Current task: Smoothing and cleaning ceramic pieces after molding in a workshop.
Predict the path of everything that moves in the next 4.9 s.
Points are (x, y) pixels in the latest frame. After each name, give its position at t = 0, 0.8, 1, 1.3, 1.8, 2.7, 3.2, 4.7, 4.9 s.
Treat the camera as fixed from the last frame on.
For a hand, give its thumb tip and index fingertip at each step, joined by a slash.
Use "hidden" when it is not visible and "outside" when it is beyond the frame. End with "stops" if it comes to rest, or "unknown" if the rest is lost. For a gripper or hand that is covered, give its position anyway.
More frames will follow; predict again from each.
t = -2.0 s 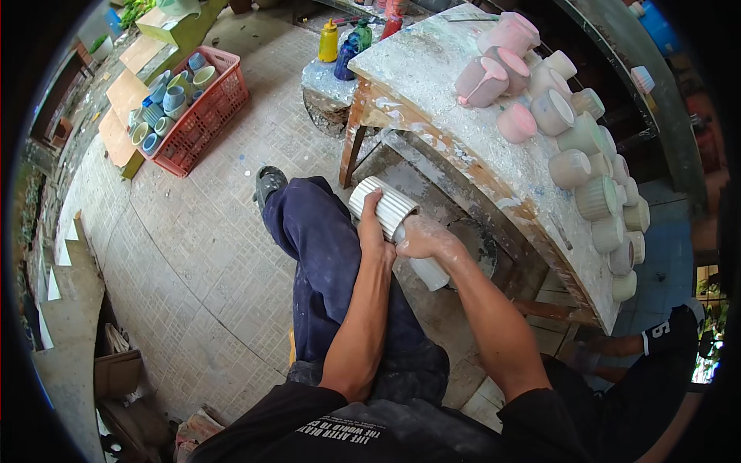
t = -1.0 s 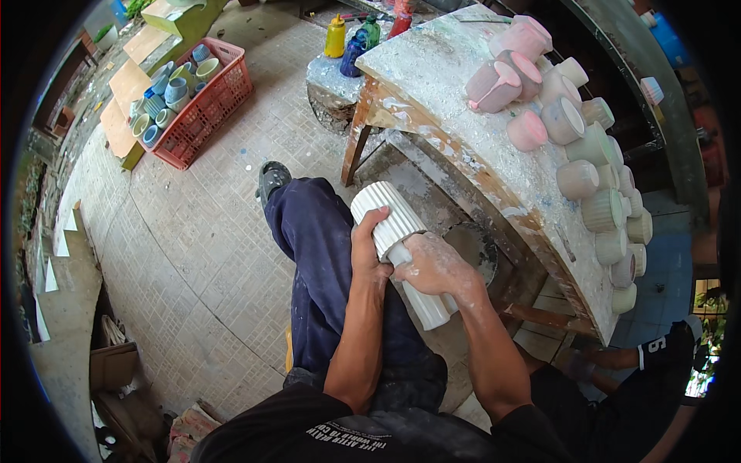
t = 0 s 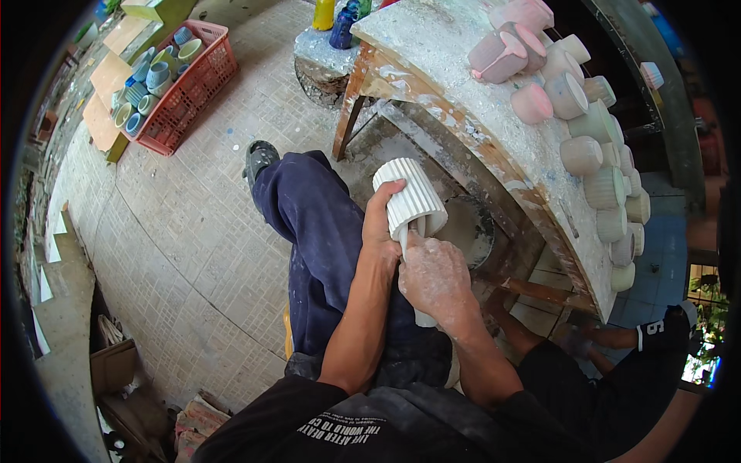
white ribbed ceramic pot: (410, 198) (405, 193) (383, 188) (392, 192) (386, 190) (417, 203) (441, 187) (407, 210) (405, 210)
translucent ribbed silicone mold: (421, 284) (430, 260) (439, 223) (459, 230) (452, 207) (434, 278) (464, 256) (435, 293) (429, 268)
left hand: (401, 182)/(412, 176) (399, 177)/(408, 175) (389, 173)/(385, 173) (403, 181)/(397, 184) (394, 173)/(387, 176) (419, 198)/(421, 182) (418, 184)/(429, 181) (407, 193)/(411, 190) (408, 194)/(405, 189)
right hand: (408, 262)/(413, 250) (421, 252)/(424, 231) (436, 250)/(456, 202) (416, 232)/(428, 197) (424, 197)/(431, 181) (424, 246)/(416, 244) (459, 238)/(474, 219) (443, 252)/(435, 256) (427, 266)/(434, 257)

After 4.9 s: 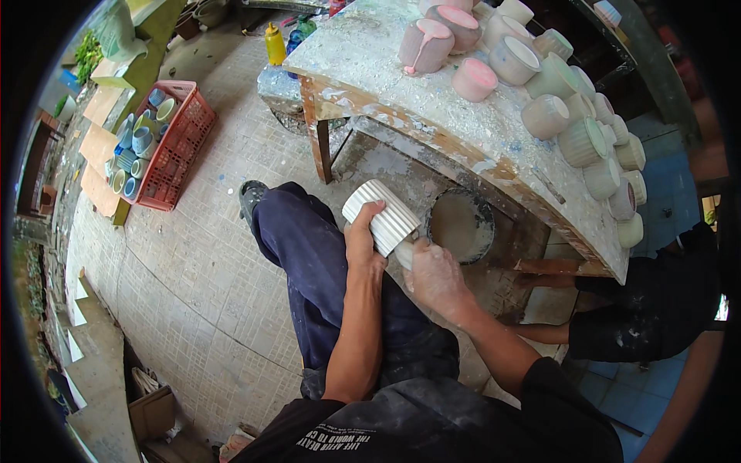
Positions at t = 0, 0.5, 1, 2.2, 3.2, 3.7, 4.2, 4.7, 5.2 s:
white ribbed ceramic pot: (381, 216) (378, 208) (362, 206) (357, 205) (361, 201) (376, 200) (383, 192) (368, 197) (374, 206)
translucent ribbed silicone mold: (417, 267) (421, 264) (397, 249) (415, 228) (417, 237) (421, 243) (428, 259) (413, 255) (418, 271)
left hand: (379, 202)/(379, 197) (377, 195)/(380, 193) (346, 190)/(361, 185) (349, 189)/(359, 188) (355, 183)/(361, 185) (376, 185)/(382, 189) (364, 182)/(375, 177) (365, 185)/(372, 182) (368, 189)/(374, 187)
right hand: (414, 266)/(420, 256) (410, 221)/(435, 175) (364, 250)/(378, 212) (393, 227)/(389, 213) (399, 232)/(397, 216) (397, 233)/(402, 221) (401, 239)/(396, 215) (388, 249)/(381, 220) (396, 258)/(388, 243)

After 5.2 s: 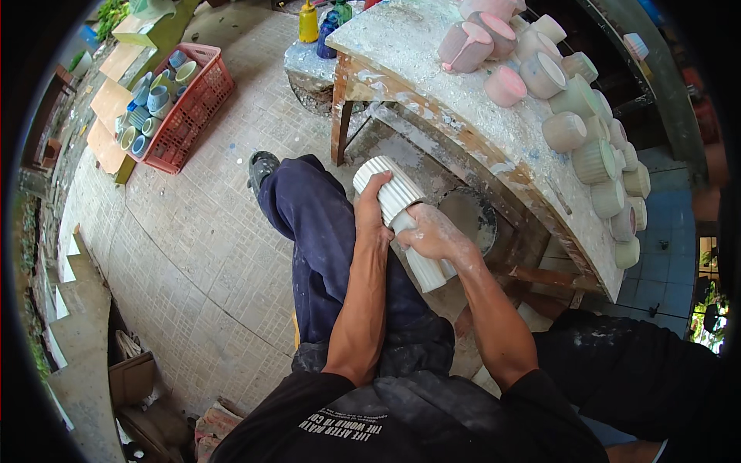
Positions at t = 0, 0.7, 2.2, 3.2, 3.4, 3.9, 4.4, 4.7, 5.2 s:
white ribbed ceramic pot: (388, 190) (412, 199) (399, 190) (387, 181) (388, 186) (403, 203) (412, 200) (389, 185) (430, 200)
translucent ribbed silicone mold: (424, 258) (422, 270) (419, 262) (413, 247) (420, 247) (437, 265) (438, 267) (425, 234) (443, 265)
left hand: (385, 173)/(390, 172) (408, 174)/(417, 181) (390, 178)/(400, 171) (388, 168)/(391, 167) (388, 172)/(391, 173) (402, 187)/(403, 192) (412, 179)/(420, 185) (387, 171)/(395, 171) (434, 194)/(429, 185)
right hand: (405, 242)/(398, 227) (410, 249)/(418, 240) (397, 220)/(436, 189) (396, 225)/(395, 210) (402, 228)/(401, 216) (416, 250)/(420, 240) (425, 246)/(427, 240) (433, 239)/(437, 222) (432, 253)/(440, 223)

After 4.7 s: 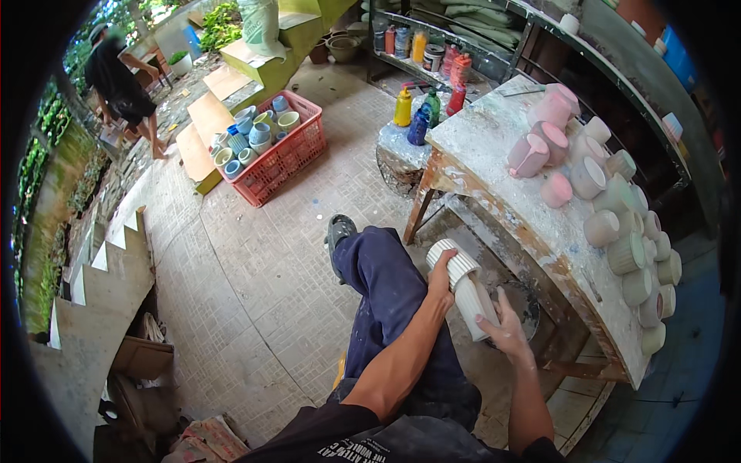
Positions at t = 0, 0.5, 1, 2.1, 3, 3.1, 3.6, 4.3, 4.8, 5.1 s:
white ribbed ceramic pot: (453, 264) (485, 280) (471, 278) (468, 269) (477, 287) (467, 284) (474, 292) (487, 285) (482, 281) (471, 277)
translucent ribbed silicone mold: (476, 308) (486, 337) (479, 331) (474, 323) (483, 343) (474, 344) (470, 348) (487, 346) (492, 336) (477, 330)
left hand: (453, 251)/(459, 253) (489, 275)/(485, 268) (472, 267)/(473, 269) (476, 261)/(470, 261) (482, 275)/(487, 281) (472, 273)/(479, 274) (483, 279)/(481, 282) (485, 281)/(500, 272) (482, 265)/(488, 268) (463, 259)/(479, 263)
right hand: (482, 312)/(487, 300) (479, 324)/(489, 302) (473, 298)/(502, 280) (463, 305)/(469, 291) (477, 323)/(485, 319) (468, 326)/(476, 318) (472, 327)/(476, 322) (521, 320)/(491, 311) (479, 317)/(505, 289) (479, 310)/(493, 298)

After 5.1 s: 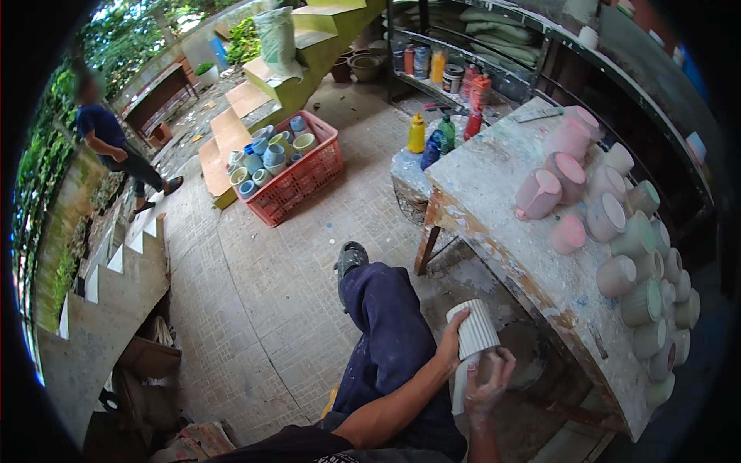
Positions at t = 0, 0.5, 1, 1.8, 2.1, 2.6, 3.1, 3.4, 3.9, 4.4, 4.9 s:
white ribbed ceramic pot: (472, 328) (486, 326) (491, 330) (486, 346) (498, 351) (493, 351) (465, 316) (475, 320) (474, 327) (460, 318) (457, 318)
translucent ribbed silicone mold: (468, 384) (488, 381) (487, 386) (493, 399) (497, 404) (497, 403) (480, 373) (467, 386) (479, 388) (454, 371) (456, 373)
left hand: (466, 308)/(483, 313) (490, 318)/(495, 321) (502, 330)/(499, 325) (493, 339)/(485, 344) (504, 342)/(498, 346) (503, 339)/(499, 345) (457, 306)/(474, 303) (461, 311)/(483, 307) (470, 313)/(484, 313) (458, 301)/(467, 304) (452, 301)/(463, 303)
right hand: (473, 365)/(490, 353) (468, 354)/(485, 341) (475, 373)/(483, 357) (481, 381)/(491, 379) (484, 388)/(496, 387) (484, 392)/(493, 387) (516, 388)/(492, 358) (470, 372)/(468, 358) (507, 363)/(532, 337) (460, 351)/(475, 341) (453, 351)/(473, 332)

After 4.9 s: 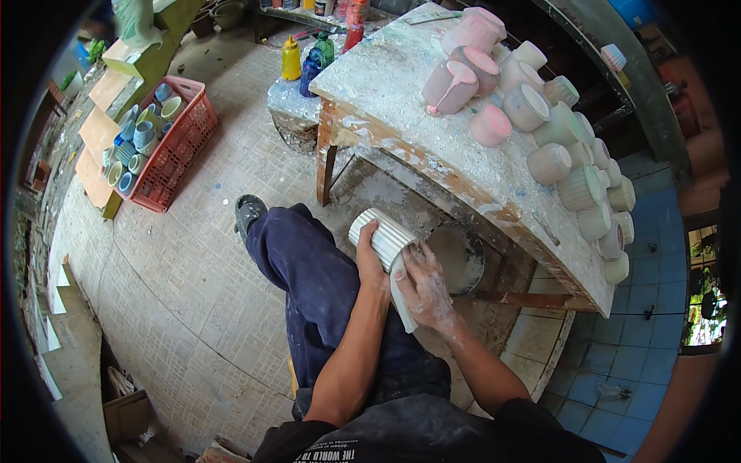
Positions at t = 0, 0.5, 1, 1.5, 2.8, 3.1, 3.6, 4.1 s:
white ribbed ceramic pot: (382, 238) (377, 237) (377, 237) (382, 233) (374, 232) (372, 228) (391, 242) (405, 253)
translucent ribbed silicone mold: (406, 297) (414, 291) (416, 284) (423, 282) (421, 281) (411, 283) (426, 293) (437, 311)
left hand: (371, 222)/(383, 221) (375, 221)/(381, 228) (370, 224)/(379, 226) (381, 218)/(383, 220) (372, 219)/(377, 218) (372, 216)/(377, 215) (395, 225)/(392, 229) (406, 234)/(413, 239)
right hand: (394, 275)/(406, 248) (378, 280)/(386, 250) (381, 274)/(392, 251) (399, 285)/(397, 253) (392, 273)/(383, 251) (392, 262)/(383, 243) (410, 269)/(404, 257) (420, 301)/(420, 294)

